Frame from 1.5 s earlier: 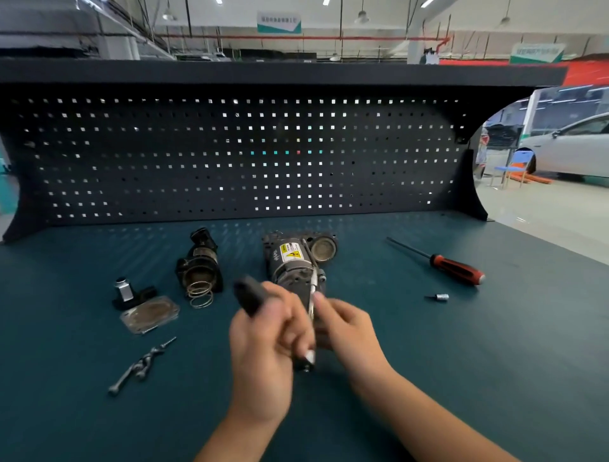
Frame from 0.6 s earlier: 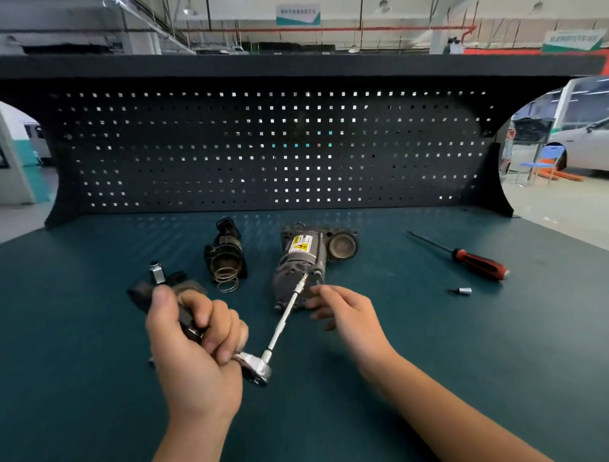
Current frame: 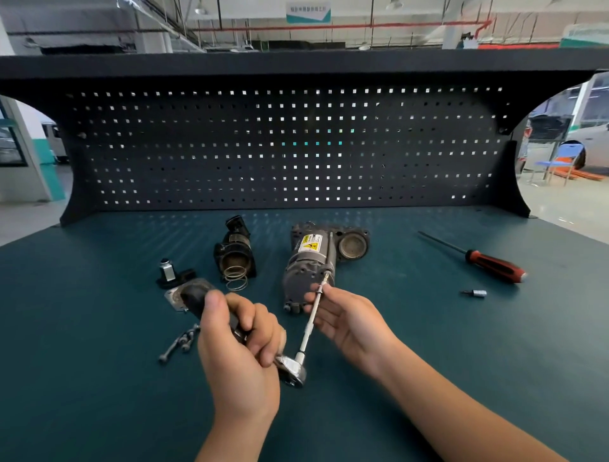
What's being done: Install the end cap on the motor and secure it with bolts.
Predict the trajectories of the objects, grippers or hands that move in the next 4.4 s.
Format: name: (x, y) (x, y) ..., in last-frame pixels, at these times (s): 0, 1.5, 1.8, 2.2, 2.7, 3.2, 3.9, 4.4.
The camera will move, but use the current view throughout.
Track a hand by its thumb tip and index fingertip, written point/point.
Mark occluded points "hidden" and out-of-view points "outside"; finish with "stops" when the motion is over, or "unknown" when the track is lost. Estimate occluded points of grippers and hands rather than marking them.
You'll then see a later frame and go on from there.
black-handled ratchet wrench with socket extension: (266, 353) (261, 341) (299, 319) (355, 342) (270, 361) (298, 351) (262, 348) (331, 347)
left hand: (216, 290)/(249, 333) (228, 277)/(248, 298) (320, 301)/(329, 296) (437, 353)/(394, 317) (191, 301)/(256, 307) (313, 331)/(305, 301) (293, 339)/(308, 320) (327, 326)/(344, 285)

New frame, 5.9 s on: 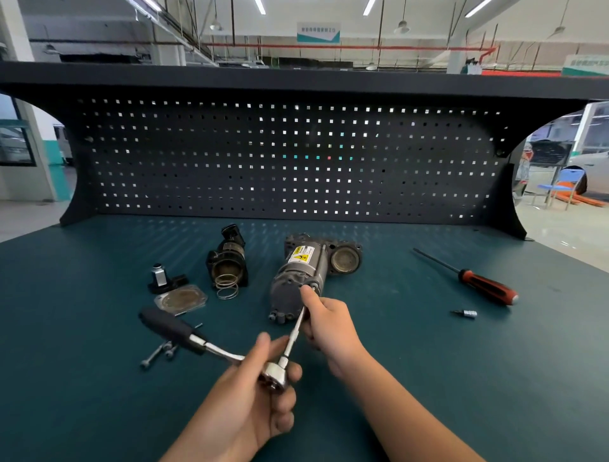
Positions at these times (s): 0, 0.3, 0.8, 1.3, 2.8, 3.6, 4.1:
black-handled ratchet wrench with socket extension: (225, 354) (277, 347) (325, 385) (224, 346) (272, 336) (247, 340) (323, 368)
left hand: (274, 331)/(303, 331) (298, 334)/(301, 329) (322, 353)/(305, 303) (267, 325)/(291, 326) (293, 339)/(306, 346) (294, 330)/(312, 328) (335, 350)/(324, 313)
right hand: (300, 288)/(316, 318) (298, 285)/(314, 324) (300, 288)/(292, 317) (304, 292)/(288, 305) (302, 287)/(285, 320) (304, 288)/(288, 304) (301, 289)/(302, 313)

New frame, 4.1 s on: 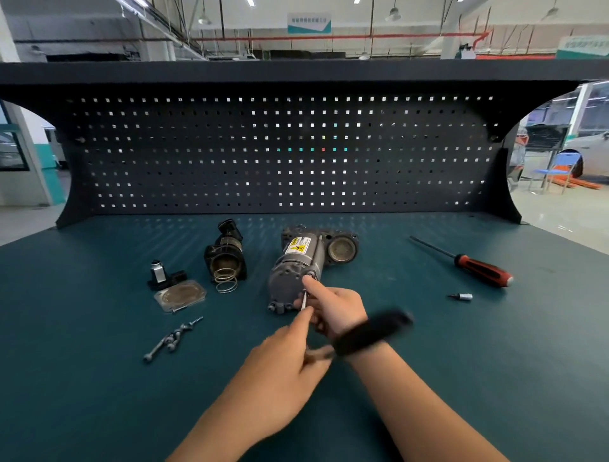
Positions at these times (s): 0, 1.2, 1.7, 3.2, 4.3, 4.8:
black-handled ratchet wrench with socket extension: (322, 353) (230, 335) (335, 381) (286, 349) (270, 352) (234, 336)
left hand: (333, 335)/(321, 300) (270, 304)/(309, 300) (316, 349)/(321, 291) (309, 337)/(325, 315) (292, 334)/(310, 312) (281, 314)/(304, 297)
right hand: (298, 278)/(300, 301) (297, 277)/(291, 298) (290, 280)/(303, 319) (311, 265)/(300, 257) (303, 287)/(296, 294) (300, 280)/(297, 292)

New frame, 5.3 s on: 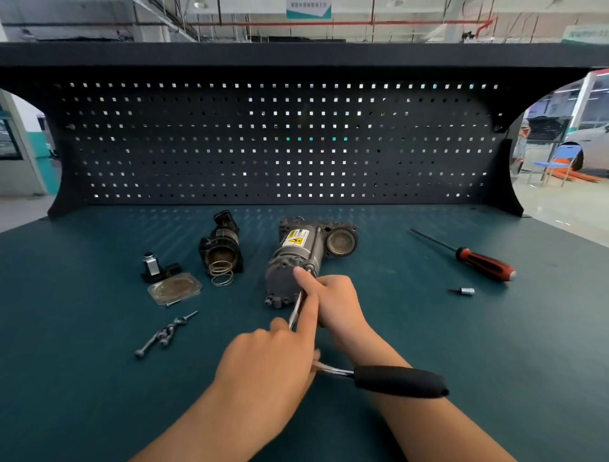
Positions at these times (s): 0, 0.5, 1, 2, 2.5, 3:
black-handled ratchet wrench with socket extension: (333, 371) (264, 327) (310, 351) (259, 353) (234, 355) (331, 352)
left hand: (324, 342)/(326, 278) (300, 317)/(317, 326) (336, 327)/(317, 298) unknown
right hand: (293, 268)/(315, 311) (300, 272)/(290, 299) (293, 268)/(293, 299) unknown

